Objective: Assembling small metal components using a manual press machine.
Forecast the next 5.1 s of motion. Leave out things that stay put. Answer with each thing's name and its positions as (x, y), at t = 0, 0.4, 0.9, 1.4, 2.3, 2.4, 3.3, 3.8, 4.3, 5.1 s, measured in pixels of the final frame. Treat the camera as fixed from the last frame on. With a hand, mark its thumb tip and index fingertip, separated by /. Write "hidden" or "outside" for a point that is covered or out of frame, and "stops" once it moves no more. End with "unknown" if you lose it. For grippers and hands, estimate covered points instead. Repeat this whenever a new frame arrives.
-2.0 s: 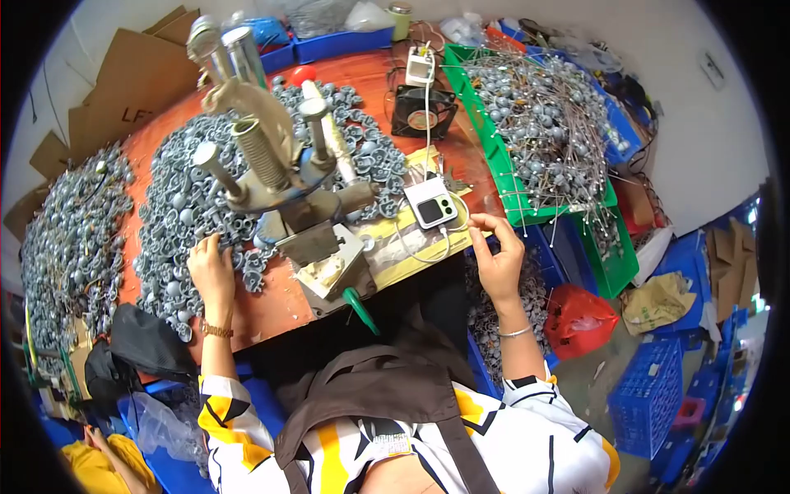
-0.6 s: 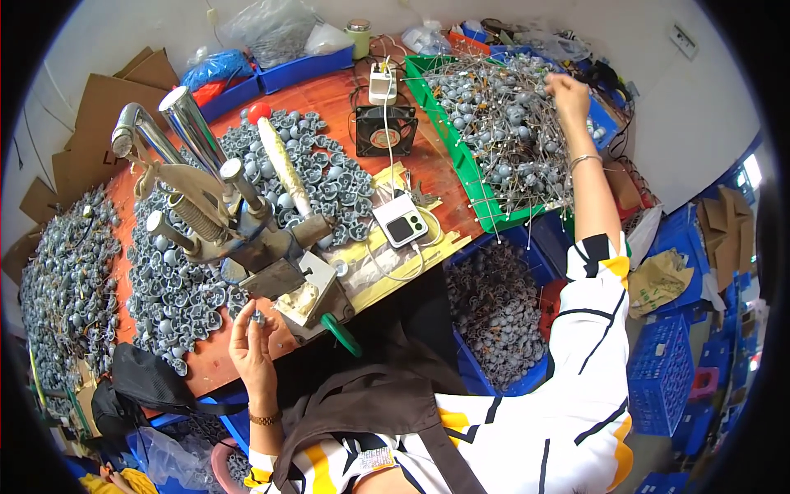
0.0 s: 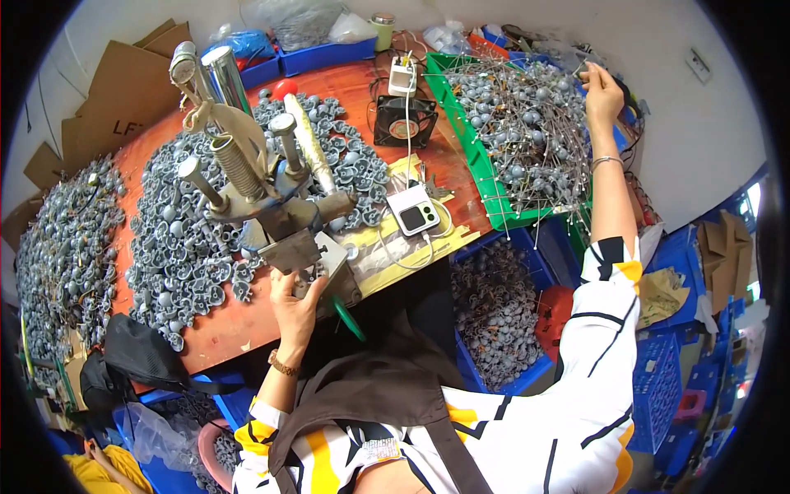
thin metal cable with grey ball end: (583, 69) (576, 88) (580, 77) (522, 129) (310, 318) (310, 319) (336, 298) (335, 298) (319, 286) (323, 275)
small grey plastic sleeve: hidden hidden hidden hidden (282, 310) (279, 308) (334, 291) hidden hidden hidden
left hand: (324, 283)/(310, 273) (320, 278)/(311, 269) (319, 283)/(308, 277) (228, 282)/(223, 269) (272, 305)/(281, 297) (271, 307)/(279, 295) (336, 323)/(336, 304) (290, 313)/(262, 290) (319, 296)/(310, 281) (317, 283)/(311, 270)
right hand: (594, 65)/(589, 61) (584, 82)/(582, 80) (593, 69)/(588, 65) (605, 125)/(598, 107) (350, 312)/(342, 311) (346, 310)/(341, 310) (343, 303)/(346, 312) (339, 284)/(345, 287) (325, 289)/(327, 272) (333, 279)/(330, 266)

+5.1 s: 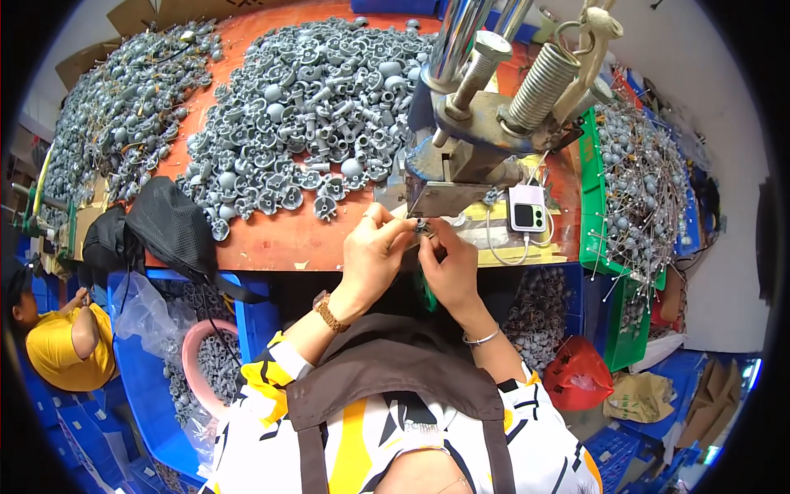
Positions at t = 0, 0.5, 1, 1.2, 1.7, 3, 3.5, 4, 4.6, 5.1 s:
press lever with red knob: (449, 68) (449, 68) (498, 42) (639, 240) (568, 308) (489, 80) stops
thin metal cable with grey ball end: (421, 230) (430, 225) (424, 218) (416, 223) (407, 232) (406, 307) hidden hidden hidden hidden
thin metal cable with grey ball end: hidden hidden hidden hidden hidden hidden hidden hidden (627, 231) (608, 241)
left hand: (412, 235)/(413, 220) (420, 237)/(418, 229) (421, 232)/(420, 224) (409, 233)/(409, 222) (394, 238)/(394, 215) (347, 303)/(347, 323) (73, 206)/(81, 188) (323, 211)/(316, 193) (365, 226)/(362, 206) (202, 159)/(210, 167)
right hand: (428, 238)/(431, 223) (444, 235)/(443, 222) (531, 54)/(517, 42) (690, 100)/(633, 48) (584, 443)/(567, 363) (639, 196)/(646, 190) (635, 193)/(638, 192) (655, 168)/(659, 172) (636, 216)/(630, 212) (637, 231)/(619, 243)

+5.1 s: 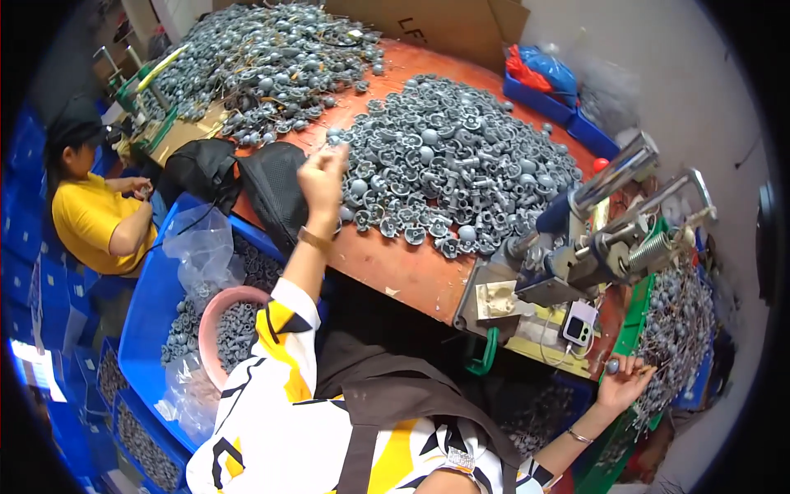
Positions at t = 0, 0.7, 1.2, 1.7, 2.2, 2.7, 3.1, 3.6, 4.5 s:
thin metal cable with grey ball end: (630, 367) (566, 382) (561, 391) (514, 351) (494, 332) (493, 328) (485, 321) (489, 325) (503, 338)
grey plastic half shell: (336, 137) (500, 293) (504, 298) stops
small grey plastic sleeve: hidden hidden hidden hidden (447, 250) (487, 314) (481, 328) (474, 295) (506, 334)
left hand: (354, 152)/(357, 163) (505, 307)/(499, 283) (496, 312)/(501, 297) (451, 204)/(452, 187) (451, 252)/(455, 246) (482, 313)/(492, 301) (479, 337)/(492, 321) (468, 278)/(485, 278) (462, 293)/(469, 274)
right hand: (654, 365)/(638, 371) (578, 375)/(549, 385) (558, 393)/(535, 388) (514, 371)/(505, 367) (502, 347)/(499, 347) (497, 340)/(492, 347) (498, 333)/(489, 339) (491, 338)/(496, 352) (518, 327)/(518, 327)

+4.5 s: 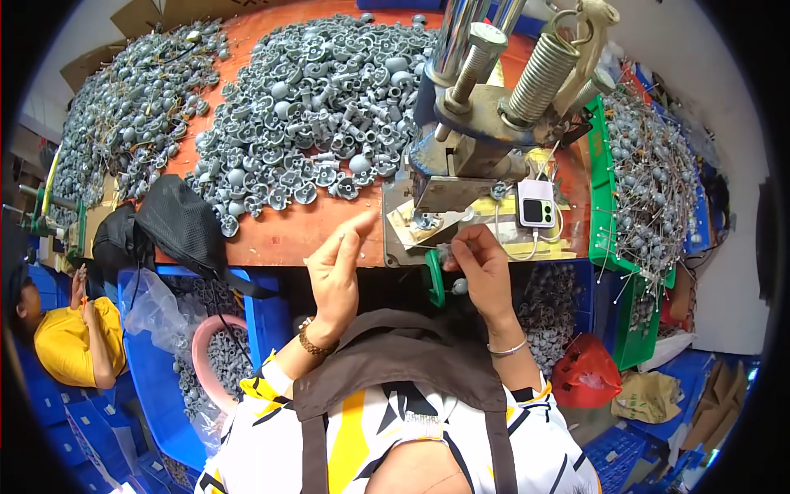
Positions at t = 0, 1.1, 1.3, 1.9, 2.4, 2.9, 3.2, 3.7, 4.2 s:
press lever with red knob: (490, 73) (490, 73) (500, 107) (524, 263) (495, 78) stops
thin metal cable with grey ball end: (444, 261) (425, 226) (425, 225) (412, 227) (395, 260) hidden hidden hidden hidden
thin metal cable with grey ball end: hidden hidden hidden hidden hidden hidden hidden (713, 142) (733, 144)
grey plastic half shell: hidden hidden hidden hidden hidden (342, 186) (342, 186) (348, 201) (341, 190)
left hand: (364, 238)/(364, 214) (410, 233)/(414, 220) (411, 234)/(417, 221) (408, 229)/(406, 217) (286, 215)/(304, 223) (277, 192)/(282, 187) (339, 216)/(340, 188) (344, 212)/(346, 194) (339, 205)/(333, 187)
right hand: (455, 242)/(457, 242) (442, 228)/(449, 215) (515, 138)/(510, 122) (483, 347)/(515, 325) (549, 216)/(550, 215) (626, 202)/(626, 202) (715, 180)/(710, 185) (727, 148)/(718, 148) (750, 148)/(742, 135)

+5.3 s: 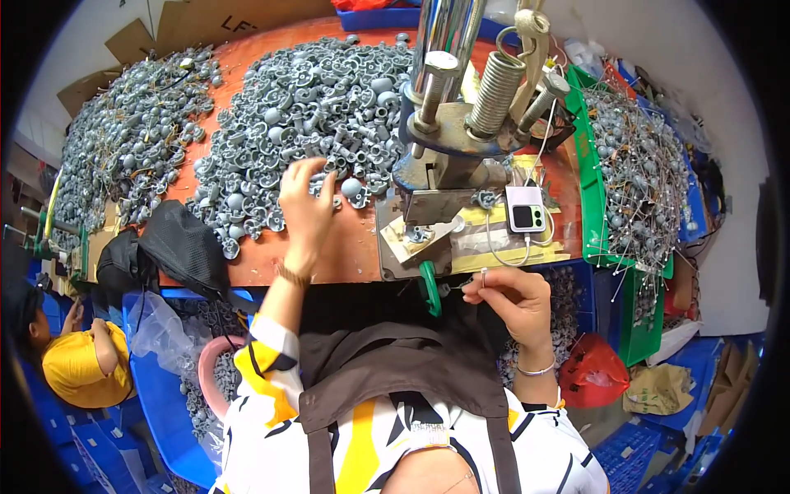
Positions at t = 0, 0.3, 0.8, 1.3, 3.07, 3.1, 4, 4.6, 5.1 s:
thin metal cable with grey ball end: (467, 287) (466, 286) (401, 259) (409, 265) (438, 283) (437, 285) (414, 279) (411, 278) (421, 293)
small grey plastic sleeve: hidden (316, 170) (380, 240) (391, 253) hidden hidden (396, 263) (405, 276) (430, 287)
left hand: (342, 177)/(334, 165) (323, 179)/(317, 169) (379, 253)/(377, 233) (393, 261)/(401, 241) (427, 290)/(433, 261) (434, 291)/(437, 259) (393, 269)/(389, 237) (408, 283)/(421, 267) (393, 287)/(402, 279)
right hand: (484, 287)/(480, 285) (474, 278)/(473, 278) (415, 266)/(423, 272) (424, 271)/(432, 276) (442, 284)/(450, 269) (438, 286)/(442, 270) (421, 289)/(433, 300) (418, 287)/(421, 289) (439, 275)/(431, 270)

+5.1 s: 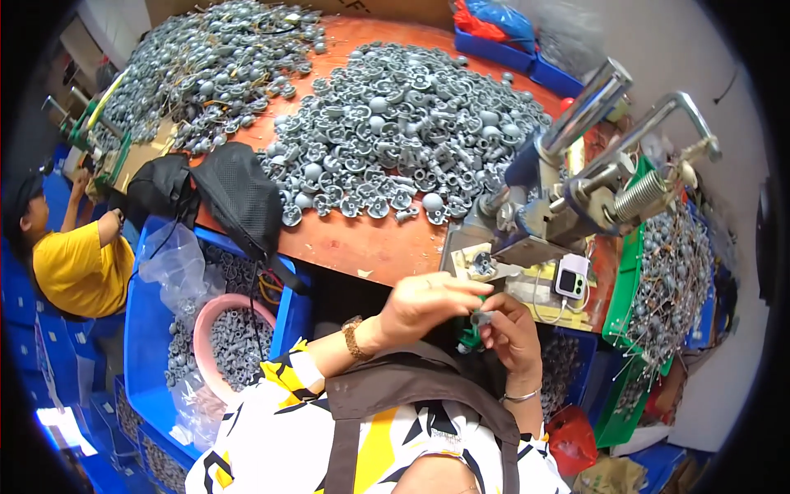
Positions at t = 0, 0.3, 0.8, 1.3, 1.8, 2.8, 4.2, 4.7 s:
thin metal cable with grey ball end: (476, 321) (484, 305) (451, 296) (465, 275) (482, 275) (473, 267) hidden hidden
left hand: (462, 308)/(472, 303) (419, 254)/(411, 220) (469, 299)/(472, 283) (467, 279)/(465, 263) (474, 276)/(477, 260) (481, 275)/(485, 263) (181, 65)/(191, 54) (344, 152)/(344, 139)
right hand: (493, 310)/(485, 303) (496, 305)/(493, 297) (478, 295)/(479, 284) (480, 288)/(490, 263) (480, 287)/(494, 266) (622, 159)/(605, 140) (610, 310)/(611, 304) (661, 320)/(662, 316)

